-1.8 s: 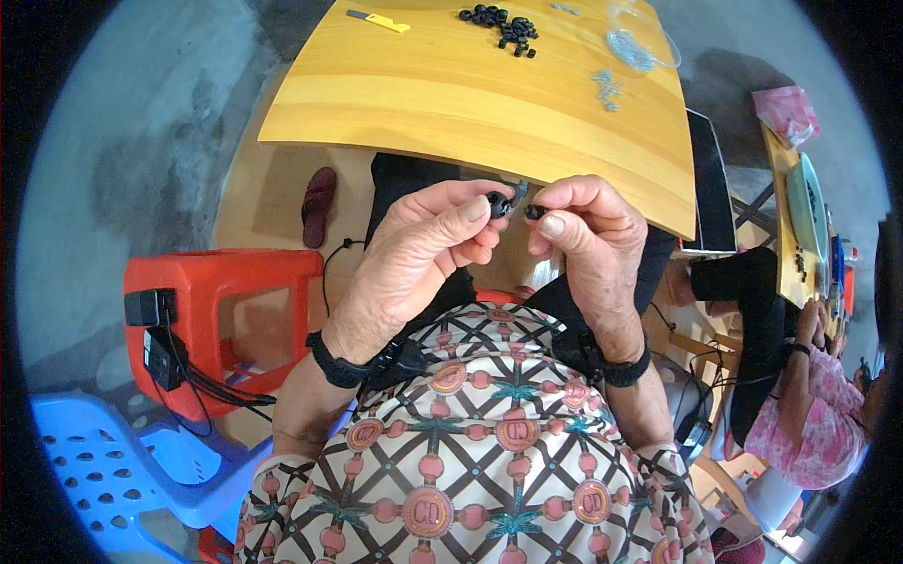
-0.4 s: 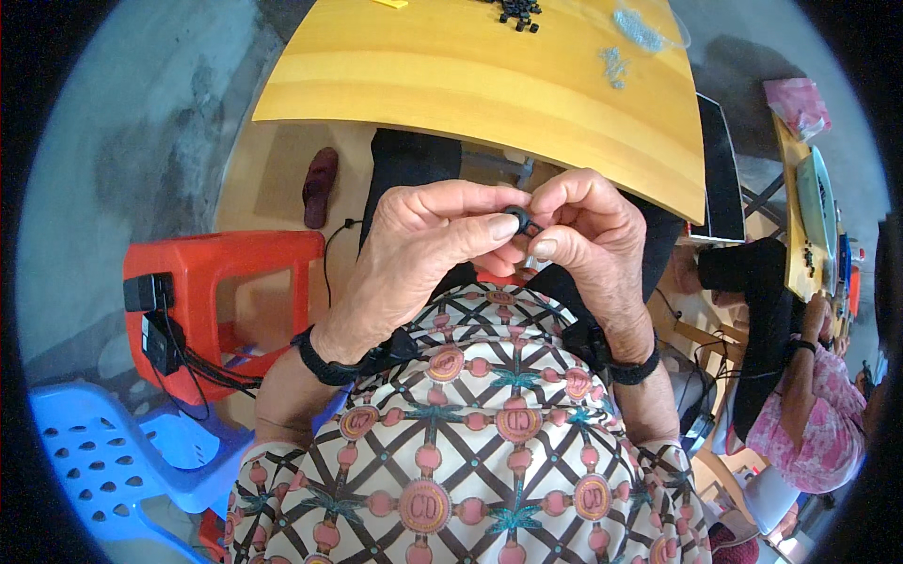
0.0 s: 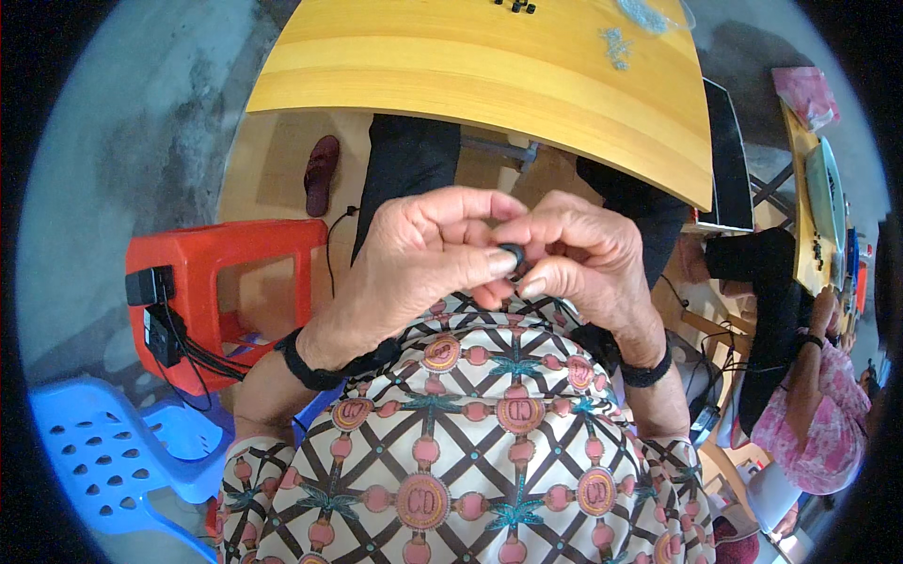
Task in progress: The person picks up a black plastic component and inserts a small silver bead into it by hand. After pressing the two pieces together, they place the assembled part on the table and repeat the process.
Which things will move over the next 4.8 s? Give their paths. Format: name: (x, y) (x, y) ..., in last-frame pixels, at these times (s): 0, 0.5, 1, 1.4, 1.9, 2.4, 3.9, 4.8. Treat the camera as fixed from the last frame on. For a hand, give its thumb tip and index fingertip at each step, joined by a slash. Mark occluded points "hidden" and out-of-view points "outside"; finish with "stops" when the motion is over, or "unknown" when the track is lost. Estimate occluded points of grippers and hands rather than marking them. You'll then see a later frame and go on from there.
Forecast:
round black plastic shell: (511, 259) (525, 306) (501, 344) (516, 378) (537, 419) hidden hidden (626, 216)
left hand: (503, 253)/(517, 212) (518, 305)/(530, 264) (488, 339)/(502, 311) (503, 377)/(508, 369) (526, 420)/(526, 404) (557, 374)/(545, 384) (621, 247)/(597, 280) (631, 194)/(606, 233)
right hand: (518, 288)/(508, 233) (522, 334)/(521, 288) (503, 374)/(507, 326) (524, 396)/(524, 362) (535, 432)/(538, 395) (546, 402)/(554, 370) (603, 268)/(612, 236) (610, 239)/(628, 194)

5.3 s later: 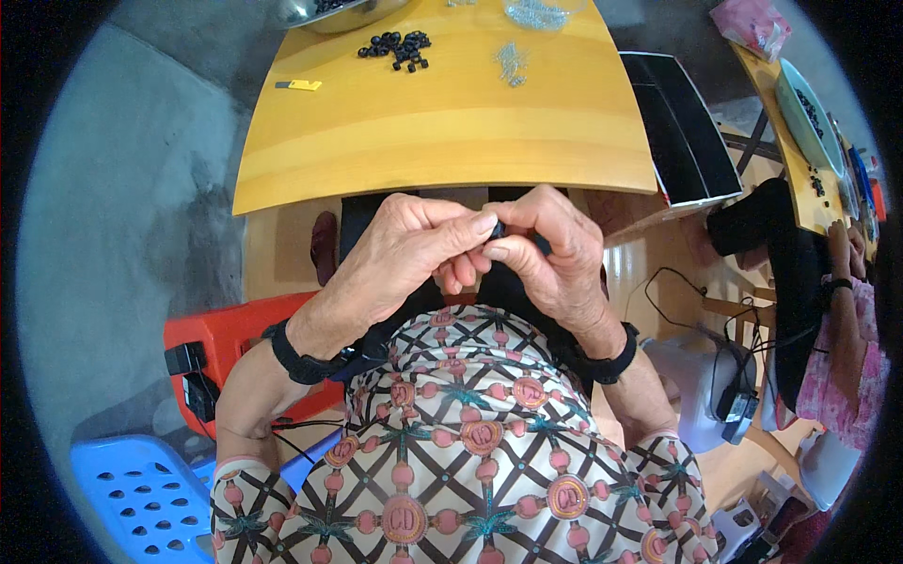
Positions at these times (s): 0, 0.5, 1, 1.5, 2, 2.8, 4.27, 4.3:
round black plastic shell: (495, 228) (482, 197) (466, 168) (446, 139) (444, 132) (440, 123) stops
left hand: (485, 215)/(486, 256) (485, 199)/(473, 228) (472, 176)/(461, 202) (449, 148)/(443, 148) (440, 135)/(433, 133) (444, 134)/(438, 130) stops
right hand: (484, 249)/(498, 217) (474, 225)/(488, 192) (461, 198)/(476, 161) (461, 162)/(455, 135) (444, 123)/(457, 123) stops

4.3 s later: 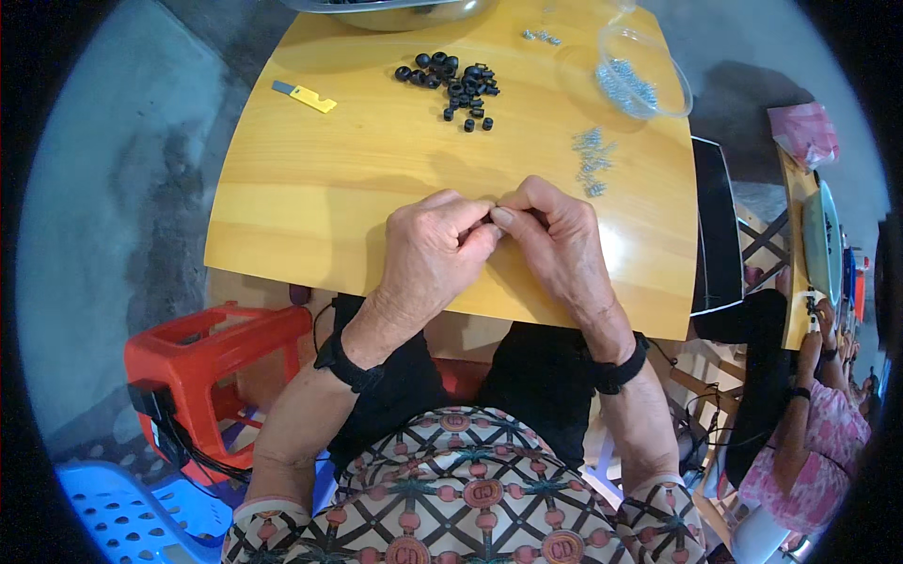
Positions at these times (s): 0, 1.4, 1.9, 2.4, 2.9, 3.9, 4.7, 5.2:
round black plastic shell: (490, 216) hidden hidden hidden hidden hidden (490, 258) (494, 359)
left hand: (489, 227)/(487, 213) (502, 237)/(486, 239) (498, 232)/(488, 234) (505, 227)/(494, 230) (511, 243)/(495, 244) (502, 233)/(491, 236) (485, 256)/(488, 268) (475, 346)/(476, 370)
right hand: (499, 216)/(511, 221) (492, 185)/(490, 175) (490, 181)/(496, 176) (498, 161)/(501, 165) (501, 181)/(501, 175) (496, 176)/(503, 174) (500, 287)/(489, 230) (489, 384)/(485, 331)

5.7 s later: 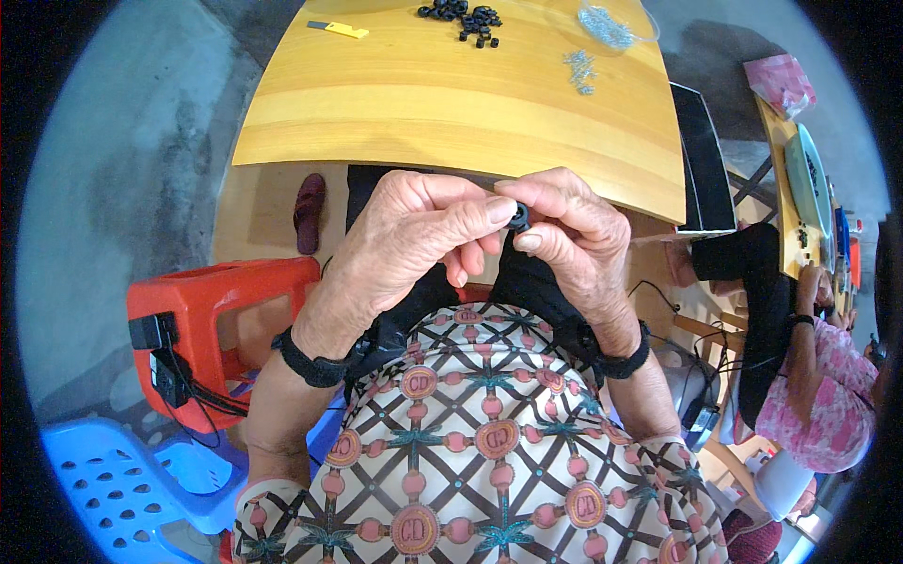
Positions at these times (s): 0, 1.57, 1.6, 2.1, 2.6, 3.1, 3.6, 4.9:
round black plastic shell: (518, 216) (547, 230) (547, 233) (548, 230) (542, 229) (544, 233) (549, 241) (712, 195)
left hand: (502, 196)/(501, 233) (532, 220)/(529, 255) (531, 222)/(528, 255) (537, 218)/(532, 250) (531, 216)/(529, 243) (533, 220)/(528, 248) (538, 231)/(535, 259) (459, 71)/(456, 76)
right hand: (512, 243)/(505, 191) (534, 248)/(543, 205) (534, 250)/(543, 206) (539, 254)/(546, 206) (537, 256)/(548, 205) (536, 255)/(546, 208) (542, 253)/(555, 227) (716, 198)/(714, 184)

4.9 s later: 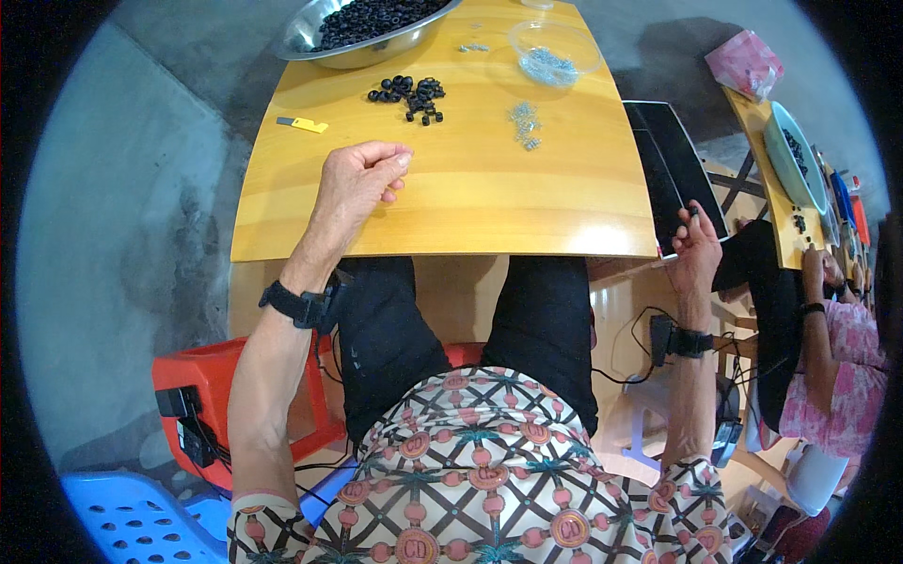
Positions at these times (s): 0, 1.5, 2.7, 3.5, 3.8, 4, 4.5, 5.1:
small silver spring: hidden (503, 126) (489, 161) hidden hidden hidden hidden hidden
left hand: (408, 155)/(410, 157) (494, 123)/(490, 124) (377, 156)/(378, 141) (360, 217)/(358, 206) (370, 162)/(368, 149) (383, 127)/(379, 114) (373, 111)/(379, 91) (369, 112)/(370, 97)
right hand: (696, 214)/(694, 199) (574, 173)/(571, 165) (573, 174)/(573, 165) (507, 178)/(509, 172) (526, 180)/(527, 177) stops

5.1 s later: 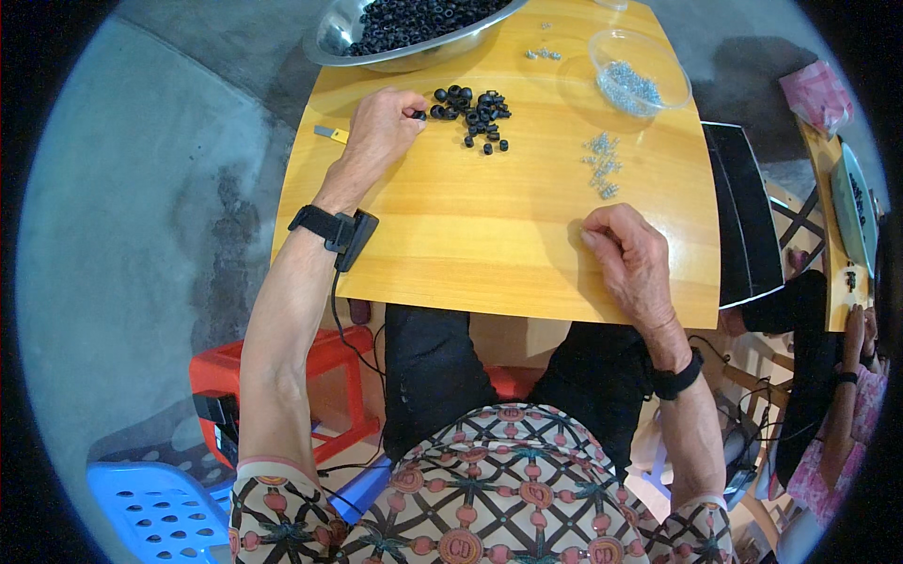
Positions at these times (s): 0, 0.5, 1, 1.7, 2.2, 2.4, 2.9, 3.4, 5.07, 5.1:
small silver spring: hidden hidden hidden hidden hidden hidden (574, 233) (543, 236) (489, 219) (490, 217)
round black plastic shell: (419, 116) (442, 164) (479, 202) (527, 205) (537, 195) (540, 202) (535, 211) (525, 235) (469, 220) (469, 218)
left hand: (419, 122)/(420, 103) (436, 163)/(448, 153) (462, 187)/(489, 189) (512, 196)/(531, 191) (523, 189)/(541, 182) (526, 197)/(544, 193) (523, 206)/(541, 200) (512, 230)/(531, 220) (450, 215)/(476, 211) (450, 214)/(476, 211)
right hand: (593, 236)/(598, 230) (592, 234)/(599, 230) (589, 230)/(595, 228) (589, 231)/(596, 229) (590, 235)/(596, 231) (592, 236)/(597, 229) (570, 242)/(580, 226) (532, 246)/(542, 230) (479, 227)/(476, 208) (478, 227)/(475, 208)

